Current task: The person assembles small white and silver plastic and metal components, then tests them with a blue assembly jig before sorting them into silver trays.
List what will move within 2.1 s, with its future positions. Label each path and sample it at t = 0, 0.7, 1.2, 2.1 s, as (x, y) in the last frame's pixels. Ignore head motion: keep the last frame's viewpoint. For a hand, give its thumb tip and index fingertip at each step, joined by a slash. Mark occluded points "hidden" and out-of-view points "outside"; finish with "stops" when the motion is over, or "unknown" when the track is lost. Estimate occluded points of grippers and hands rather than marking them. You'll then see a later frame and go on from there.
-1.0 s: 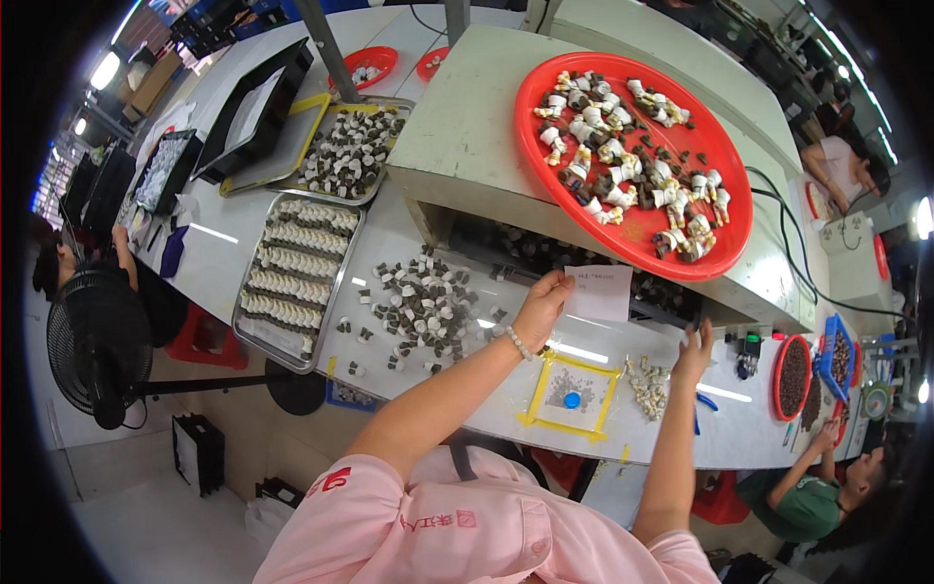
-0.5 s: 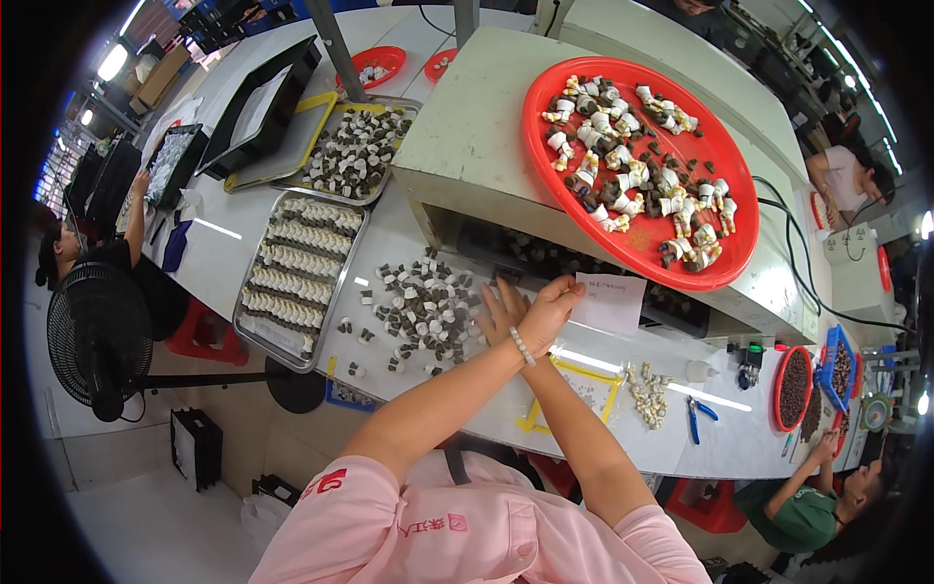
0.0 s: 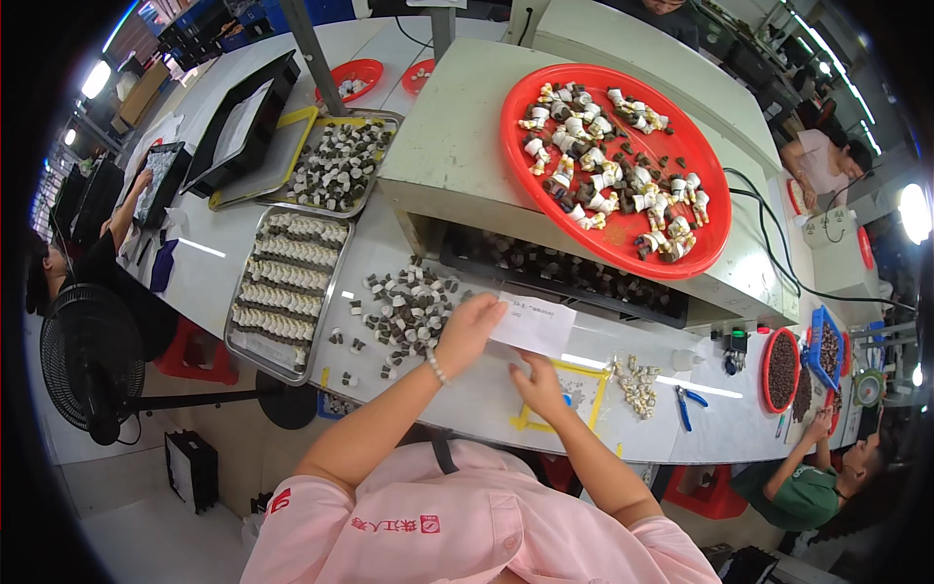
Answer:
white paper slip with handwriting: (533, 324) (357, 160) (435, 36) (414, 21)
left hand: (502, 307)/(503, 315) (322, 163)/(338, 158) (409, 32)/(406, 43) (393, 22)/(395, 31)
right hand: (505, 370)/(507, 343) (440, 92)/(448, 98) outside/(466, 2) outside

